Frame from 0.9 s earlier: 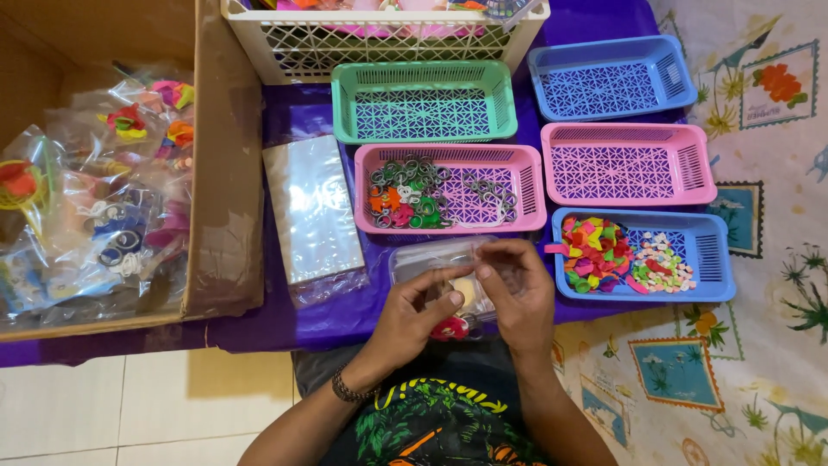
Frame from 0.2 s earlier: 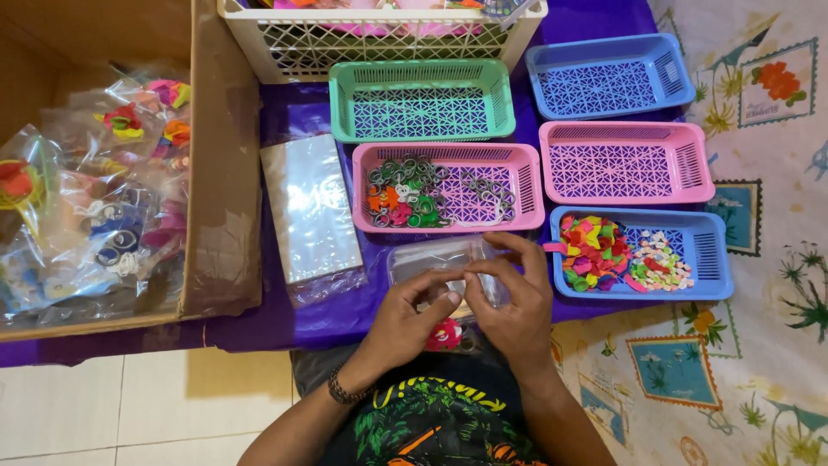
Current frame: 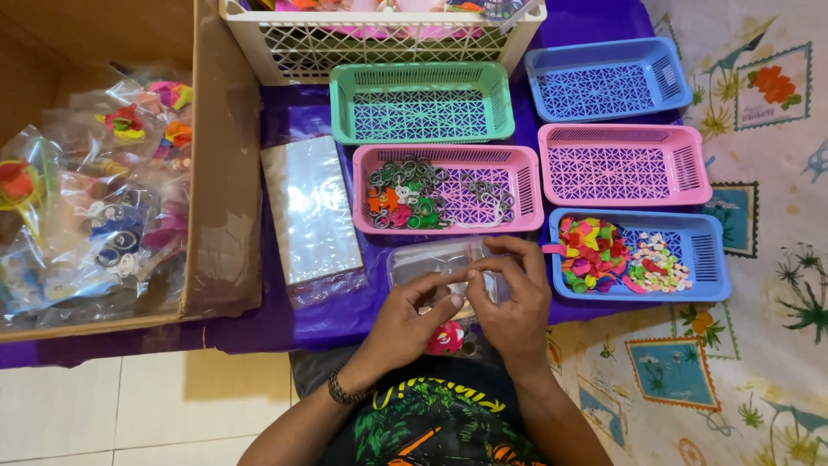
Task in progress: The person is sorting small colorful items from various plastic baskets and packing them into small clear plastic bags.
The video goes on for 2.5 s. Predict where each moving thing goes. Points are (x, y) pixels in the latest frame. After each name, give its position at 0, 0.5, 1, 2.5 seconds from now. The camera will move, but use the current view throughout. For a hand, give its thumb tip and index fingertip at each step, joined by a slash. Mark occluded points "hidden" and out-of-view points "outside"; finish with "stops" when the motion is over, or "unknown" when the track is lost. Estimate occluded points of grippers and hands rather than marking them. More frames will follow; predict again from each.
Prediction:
small clear plastic bag with red keychain: (450, 329) (453, 329) (441, 316) (434, 314)
left hand: (459, 302)/(465, 275) (464, 291)/(459, 291) (443, 281)/(442, 278) (433, 278)/(436, 283)
right hand: (476, 269)/(474, 270) (479, 264)/(478, 263) (565, 252)/(566, 248) (547, 312)/(545, 289)

